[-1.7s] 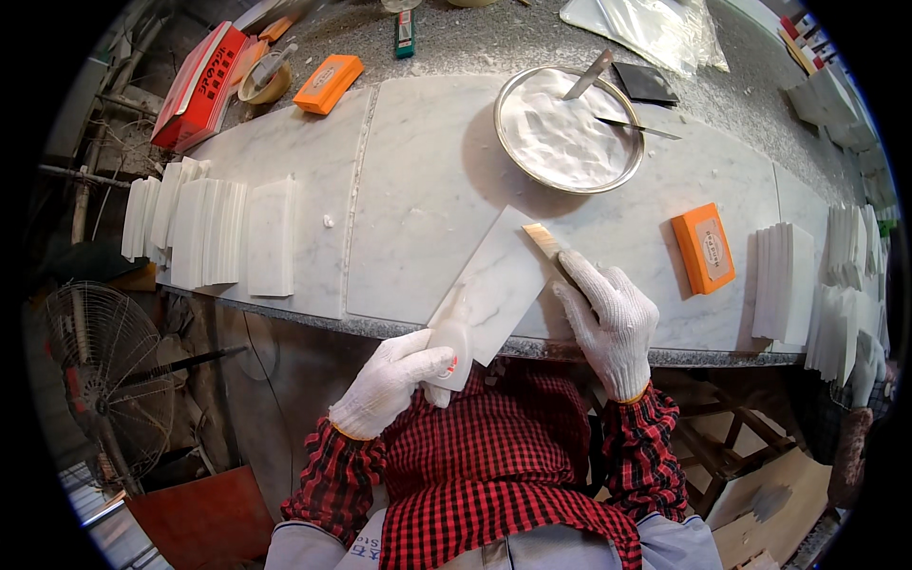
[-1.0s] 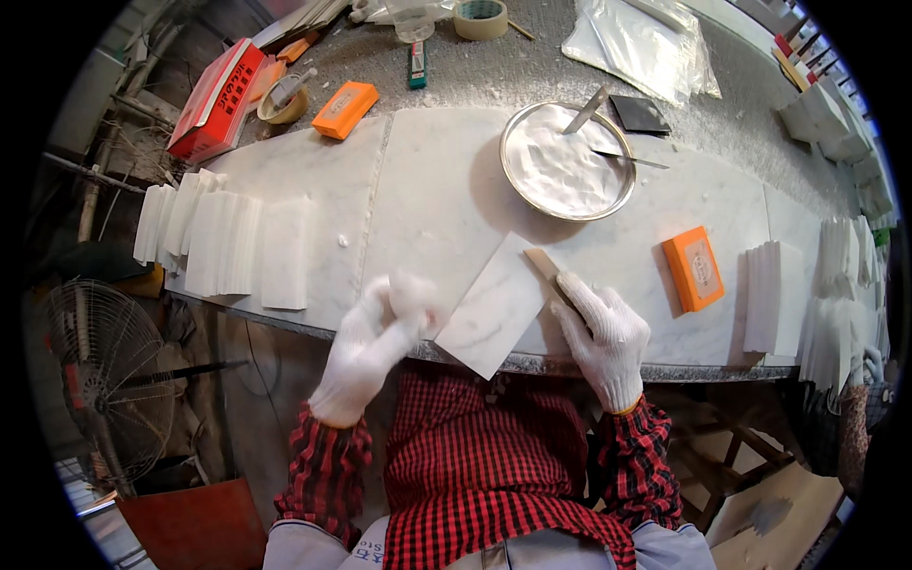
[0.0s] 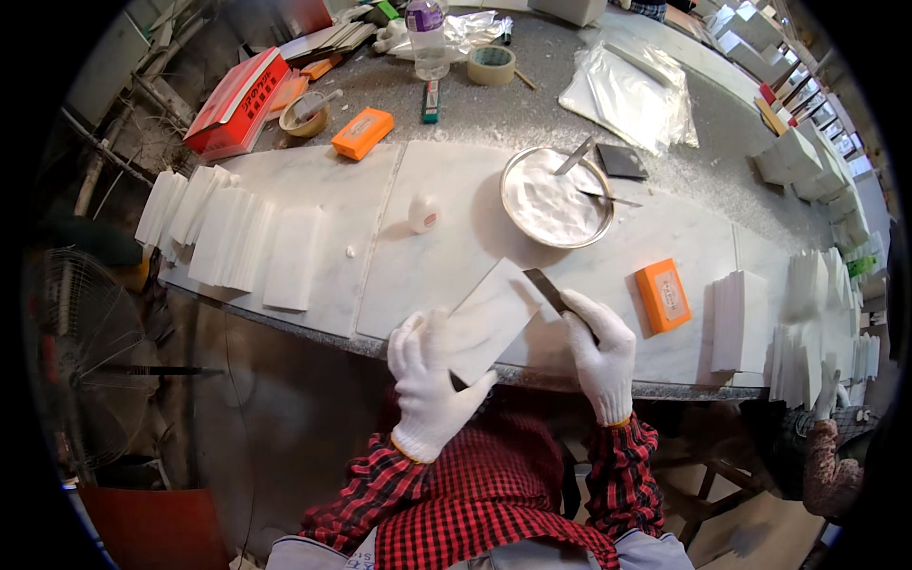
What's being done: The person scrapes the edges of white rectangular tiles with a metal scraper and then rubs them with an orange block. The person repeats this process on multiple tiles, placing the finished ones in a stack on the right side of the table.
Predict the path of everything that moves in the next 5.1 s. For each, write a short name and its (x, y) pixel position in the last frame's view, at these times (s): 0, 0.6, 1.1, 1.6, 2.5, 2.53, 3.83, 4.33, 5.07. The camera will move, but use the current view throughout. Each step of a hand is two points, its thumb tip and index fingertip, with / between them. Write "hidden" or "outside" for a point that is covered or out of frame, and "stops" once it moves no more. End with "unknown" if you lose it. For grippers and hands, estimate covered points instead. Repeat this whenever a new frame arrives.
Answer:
white rectangular marble tile: (484, 321) (472, 324) (535, 247) (552, 201) (489, 322) (484, 324) stops
flat metal scraper blade: (546, 291) (575, 241) (588, 224) (610, 211) (585, 307) (581, 311) (481, 408) (511, 311) (497, 303)
left hand: (483, 373)/(438, 305) (443, 378)/(416, 288) (510, 292)/(487, 189) (523, 237)/(537, 133) (454, 381)/(438, 281) (450, 379)/(437, 282) (467, 397)/(480, 392) (447, 373)/(428, 329) (464, 361)/(448, 278)
right hand: (573, 313)/(572, 289) (602, 250)/(591, 239) (618, 241)/(608, 225) (638, 243)/(634, 223) (608, 334)/(604, 312) (603, 336)/(600, 314) (484, 420)/(488, 403) (532, 325)/(537, 316) (513, 325)/(509, 294)

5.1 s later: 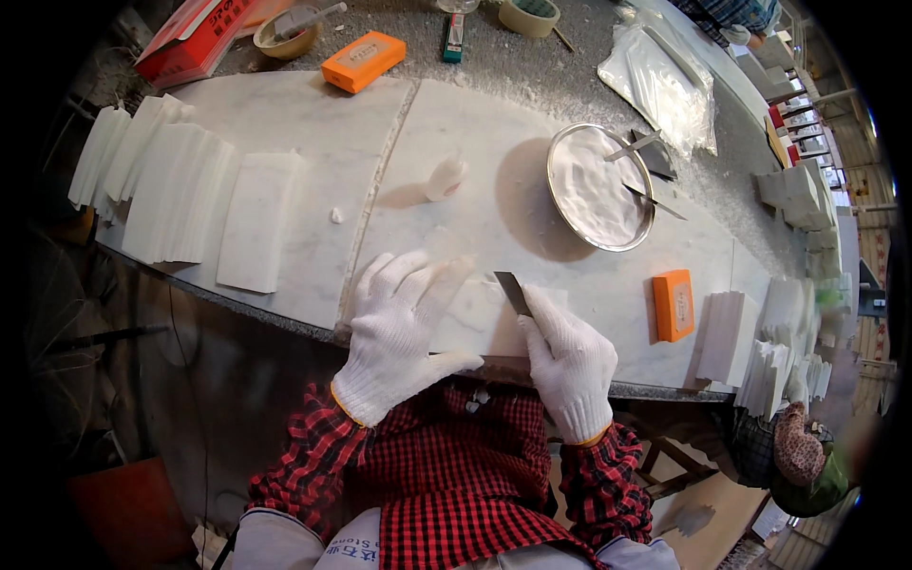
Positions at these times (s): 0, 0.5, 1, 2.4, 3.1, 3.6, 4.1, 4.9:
flat metal scraper blade: (513, 295) (506, 295) (517, 300) (546, 291) (516, 296) (497, 273) (501, 282) (607, 324)
left hand: (468, 357)/(465, 264) (471, 360)/(461, 272) (467, 357)/(461, 273) (473, 354)/(459, 266) (464, 352)/(449, 261) (462, 349)/(450, 262) (464, 349)/(453, 263) (492, 363)/(485, 284)
right hand: (528, 322)/(528, 287) (519, 327)/(522, 293) (519, 326)/(524, 293) (546, 319)/(558, 281) (515, 319)/(519, 277) (507, 303)/(510, 269) (505, 305)/(512, 266) (602, 355)/(611, 325)

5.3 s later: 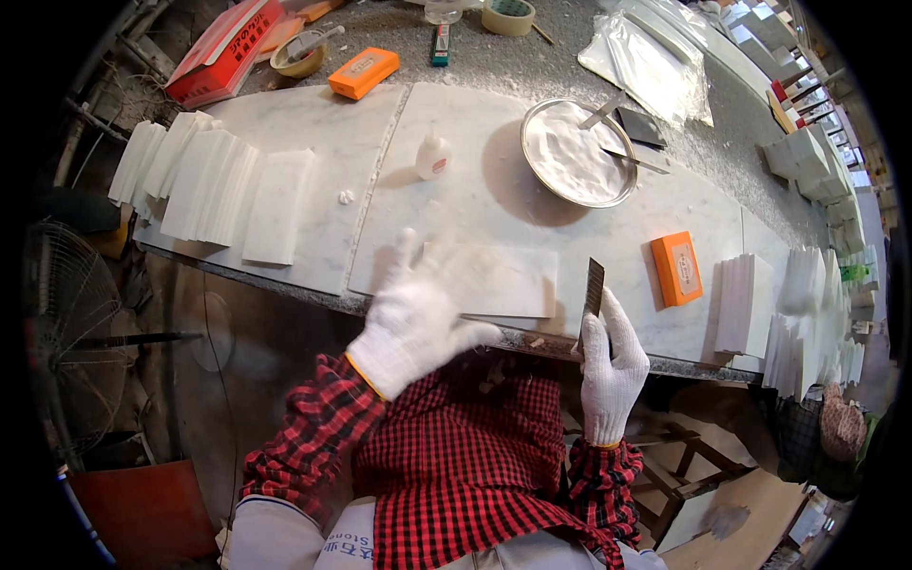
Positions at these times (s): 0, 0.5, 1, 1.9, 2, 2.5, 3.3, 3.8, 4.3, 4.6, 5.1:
flat metal scraper blade: (593, 288) (576, 287) (474, 314) (472, 260) (486, 263) (504, 306) (577, 305) (584, 317) (583, 326) (569, 334) (604, 335)
dark metal scraper blade: (634, 161) (634, 161) (634, 161) (634, 161) (634, 161) (634, 161) (629, 276) (574, 312) (658, 294) (596, 328) (591, 314)
left hand: (496, 336)/(485, 257) (492, 307)/(473, 231) (439, 315)/(396, 237) (444, 318)/(420, 246) (436, 321)/(414, 261) (511, 343)/(526, 349) (565, 334)/(566, 343) (565, 344)/(565, 350) (551, 345)/(560, 331) (518, 338)/(553, 307) (566, 354)/(564, 352)
right hand: (588, 320)/(600, 289) (571, 321)/(585, 287) (491, 364)/(493, 322) (487, 295)/(486, 254) (495, 310)/(497, 259) (580, 335)/(594, 288) (659, 300)/(651, 300) (594, 338)/(589, 333) (666, 332)/(652, 329) (609, 363)/(597, 366) (609, 356)/(595, 358)

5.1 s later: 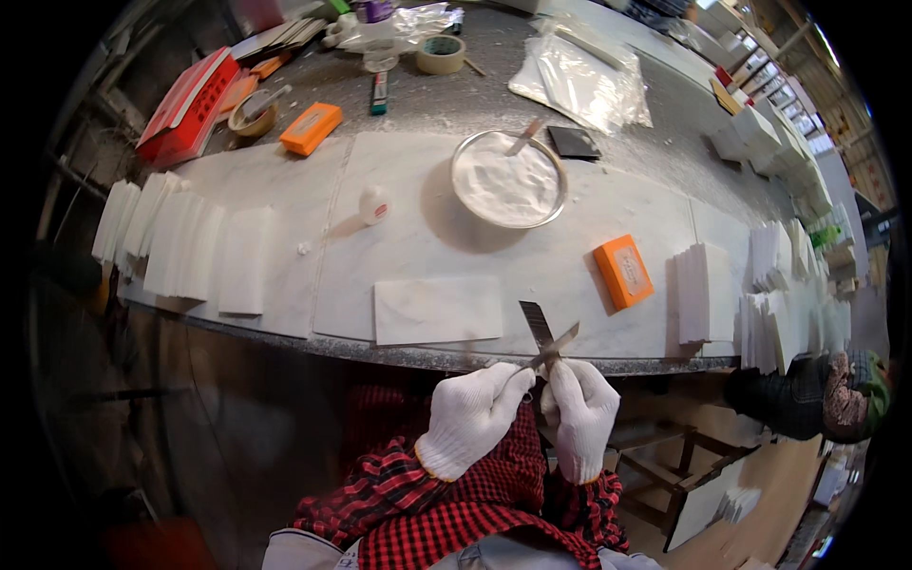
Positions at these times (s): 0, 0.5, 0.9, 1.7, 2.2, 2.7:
flat metal scraper blade: (554, 346) (544, 355) (548, 344) (604, 325) (598, 303) (527, 209)
dark metal scraper blade: (539, 329) (570, 213) (544, 206) (544, 206) (544, 206) hidden
left hand: (519, 369)/(519, 368) (534, 395)/(546, 395) (531, 391)/(544, 381) (510, 395)/(516, 334) (504, 402)/(523, 350) (421, 353)/(416, 282)
right hand: (562, 366)/(550, 370) (590, 230)/(594, 217) (577, 346)/(575, 328) (587, 350)/(577, 343) (592, 333)/(579, 327) (548, 227)/(548, 196)

